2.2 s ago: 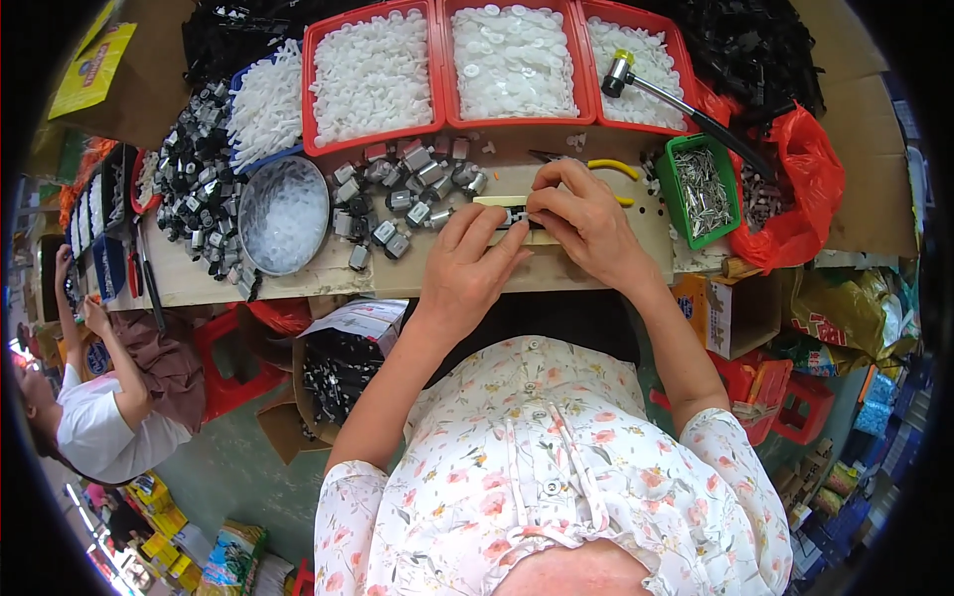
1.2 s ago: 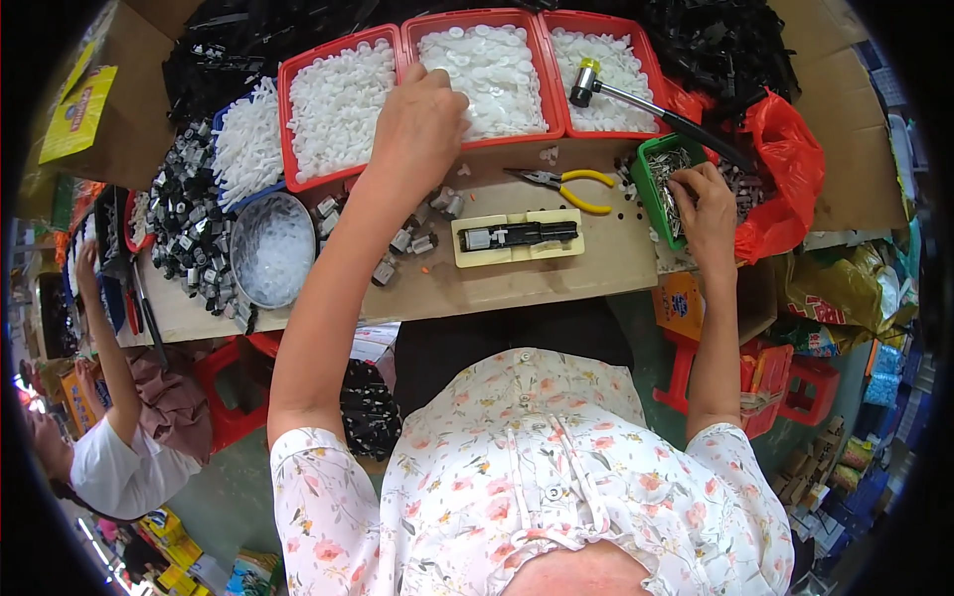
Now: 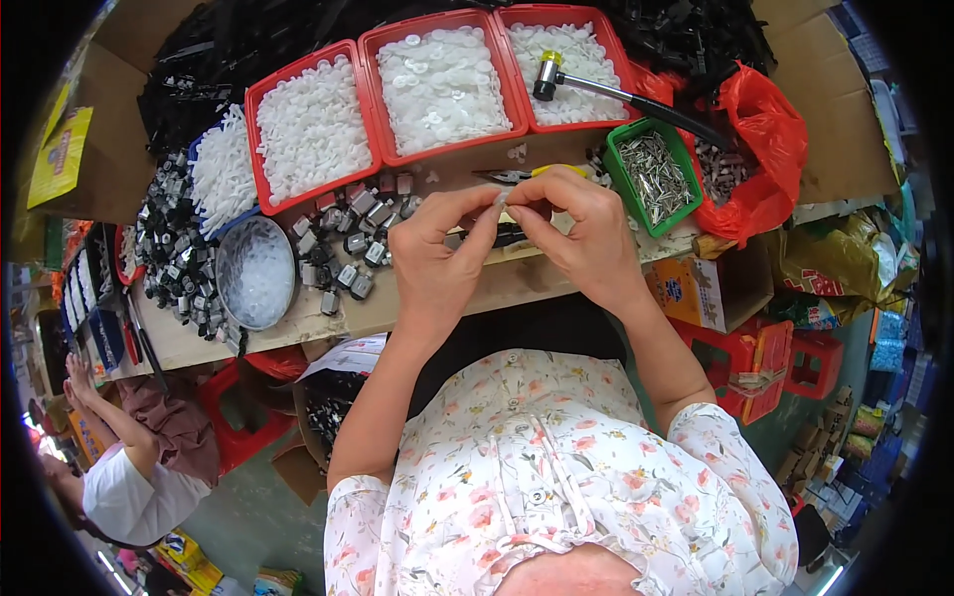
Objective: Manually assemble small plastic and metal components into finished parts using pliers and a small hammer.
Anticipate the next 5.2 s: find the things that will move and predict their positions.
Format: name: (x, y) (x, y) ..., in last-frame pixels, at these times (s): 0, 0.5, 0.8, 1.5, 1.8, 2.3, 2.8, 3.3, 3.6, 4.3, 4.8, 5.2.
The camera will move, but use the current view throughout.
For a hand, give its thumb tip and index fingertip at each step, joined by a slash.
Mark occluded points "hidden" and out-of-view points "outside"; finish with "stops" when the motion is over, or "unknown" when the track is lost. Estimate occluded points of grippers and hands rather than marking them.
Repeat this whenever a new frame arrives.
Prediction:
white plastic disc gear: (501, 198) (512, 208) (502, 218) (474, 241) (474, 240) (476, 239) hidden hidden hidden hidden hidden hidden
thin metal axle pin: (507, 194) (517, 203) (507, 218) (476, 242) (475, 241) hidden hidden hidden hidden hidden hidden hidden
small white plastic gear: hidden hidden hidden hidden hidden hidden hidden hidden hidden (573, 126) (542, 148) (541, 158)
thin metal axle pin: hidden hidden hidden hidden hidden hidden hidden hidden hidden (616, 146) (561, 157) (556, 164)
left hand: (493, 211)/(491, 190) (499, 224)/(504, 208) (495, 237)/(493, 216) (480, 270)/(474, 247) (480, 275)/(481, 255) (476, 277)/(481, 249) (476, 269)/(481, 249) (502, 187)/(505, 173) (553, 108)/(552, 105) (552, 128)/(546, 126) (529, 156)/(521, 152) (525, 166)/(520, 159)
right hand: (519, 210)/(520, 200) (513, 213)/(510, 193) (513, 223)/(510, 211) (503, 241)/(501, 230) (497, 241)/(498, 229) (500, 242)/(497, 232) (496, 241)/(494, 229) (650, 174)/(655, 164) (650, 175)/(655, 171) (613, 159)/(623, 153) (571, 170)/(579, 163) (563, 176)/(571, 169)

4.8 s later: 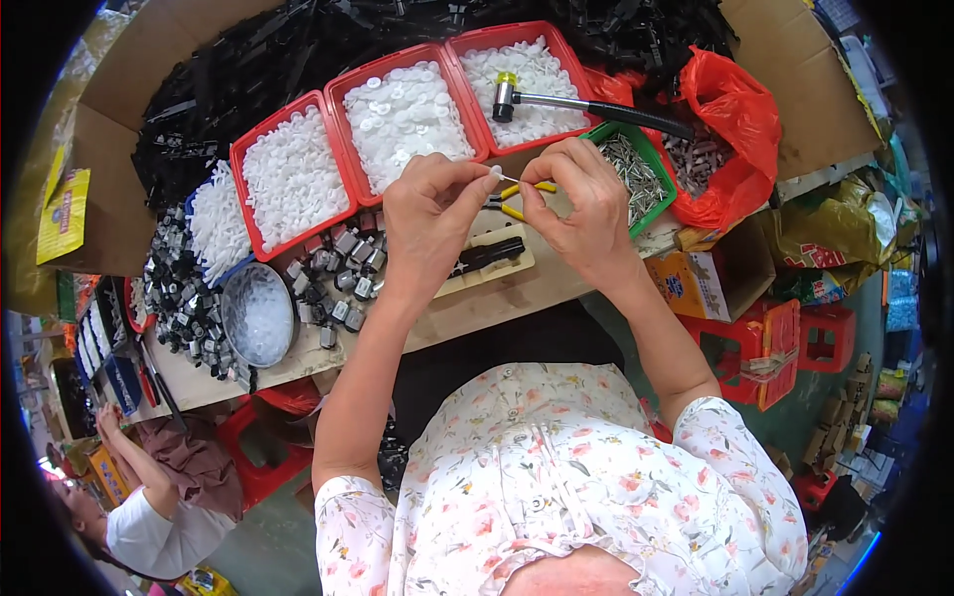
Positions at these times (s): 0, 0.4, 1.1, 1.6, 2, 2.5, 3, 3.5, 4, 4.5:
small white plastic gear: (495, 173) (496, 182) (488, 216) (480, 238) (462, 263) (461, 263) (453, 267) (465, 261) stops
thin metal axle pin: (511, 179) (508, 186) (489, 219) (482, 239) (464, 263) (463, 262) (454, 267) (466, 262) stops
left hand: (491, 180)/(484, 177) (489, 190)/(484, 184) (484, 213)/(487, 234) (494, 256)/(478, 222) (472, 295)/(470, 273) (468, 294)/(472, 269) (466, 292)/(467, 272) (463, 288)/(465, 269) (421, 295)/(414, 275) (237, 207)/(227, 204)
right hand: (532, 188)/(538, 180) (525, 195)/(530, 186) (510, 218)/(503, 208) (502, 244)/(495, 230) (494, 261)/(487, 250) (487, 260)/(484, 252) (488, 273)/(469, 256) (675, 176)/(668, 166) (706, 151)/(699, 122) (720, 145)/(719, 126)

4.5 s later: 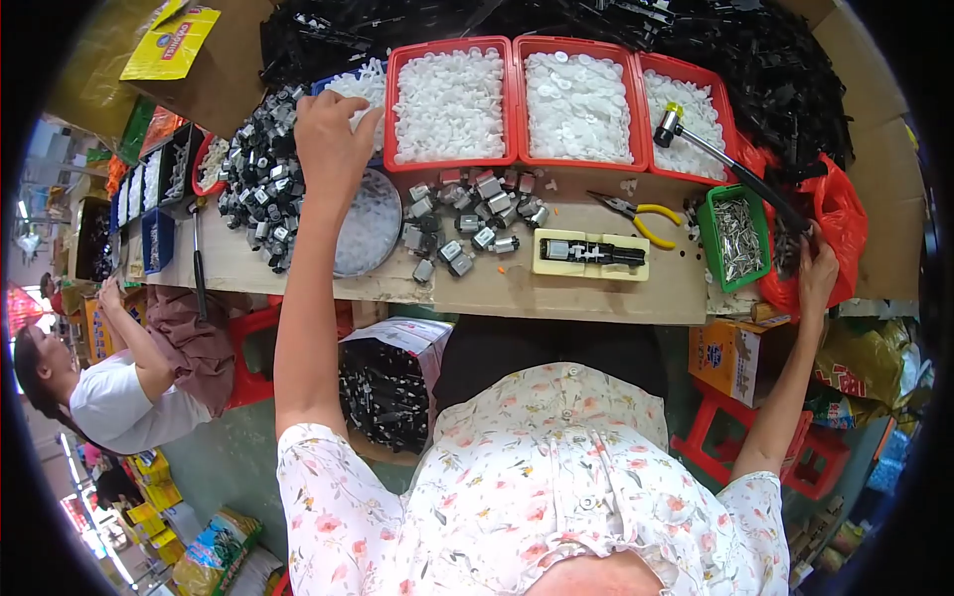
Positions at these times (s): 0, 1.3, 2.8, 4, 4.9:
small grey metal piece: hidden (792, 248) (616, 263) (630, 255) (633, 257)
slim white plastic lever: hidden (351, 224) (589, 256) (615, 252) (615, 255)
left hand: (375, 110)/(364, 103) (347, 228)/(344, 227) (569, 259)/(566, 249) (598, 257)/(603, 241) (600, 262)/(602, 245)
right hand: (809, 242)/(814, 226) (786, 251)/(789, 239) (621, 286)/(619, 252) (629, 274)/(633, 248) (737, 68)/(754, 67)

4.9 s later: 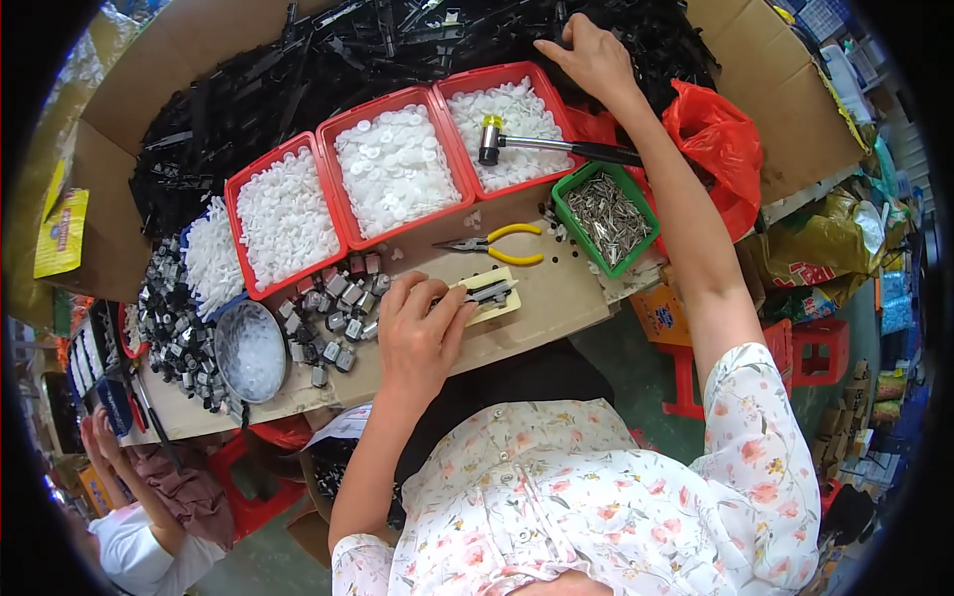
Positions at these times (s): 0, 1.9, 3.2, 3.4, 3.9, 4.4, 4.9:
small hammer with yellow tip and black grip: (572, 148) (572, 148) (572, 148) (572, 148) (558, 144) (567, 288) (568, 297)
long black plastic cover: (563, 24) (467, 297) (457, 297) stops
left hand: (467, 307)/(460, 292) (452, 321)/(444, 298) (439, 318)/(436, 296) (436, 306)/(434, 286) (440, 329)/(442, 299) stops
right hand: (552, 43)/(570, 33) (482, 304)/(468, 272) (575, 105)/(560, 86) (572, 127)/(559, 110) (556, 150)/(555, 137) (573, 295)/(559, 277) (571, 296)/(558, 256)

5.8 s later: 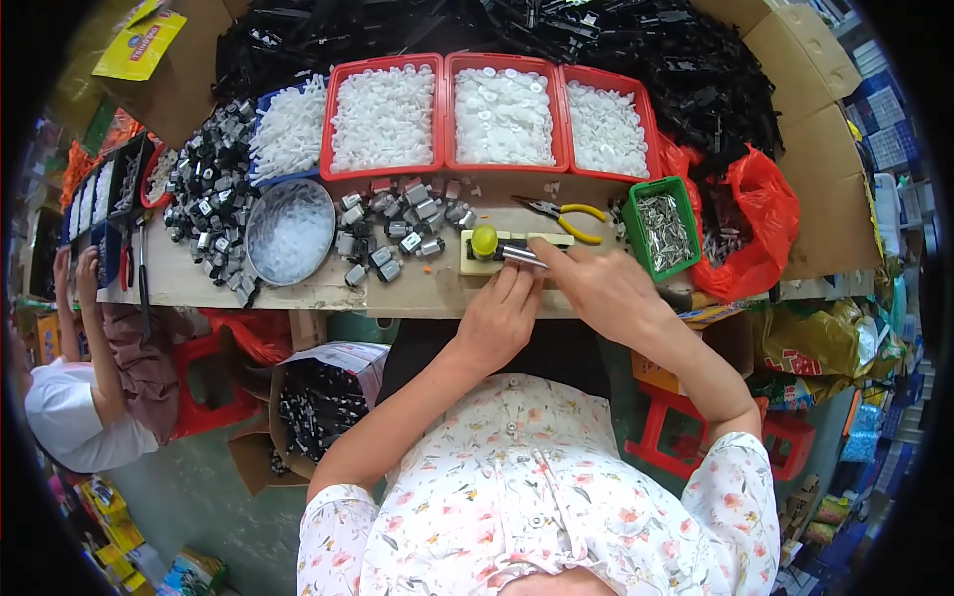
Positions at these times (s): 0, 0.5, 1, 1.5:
small hammer with yellow tip and black grip: (555, 268) (641, 258) (587, 275) (666, 177)
left hand: (526, 310)/(535, 267) (495, 301)/(502, 271) (499, 275)/(504, 255) (514, 265)/(517, 236)
right hand: (568, 273)/(542, 236) (617, 254)/(609, 215) (591, 279)/(575, 247) (652, 179)/(651, 155)

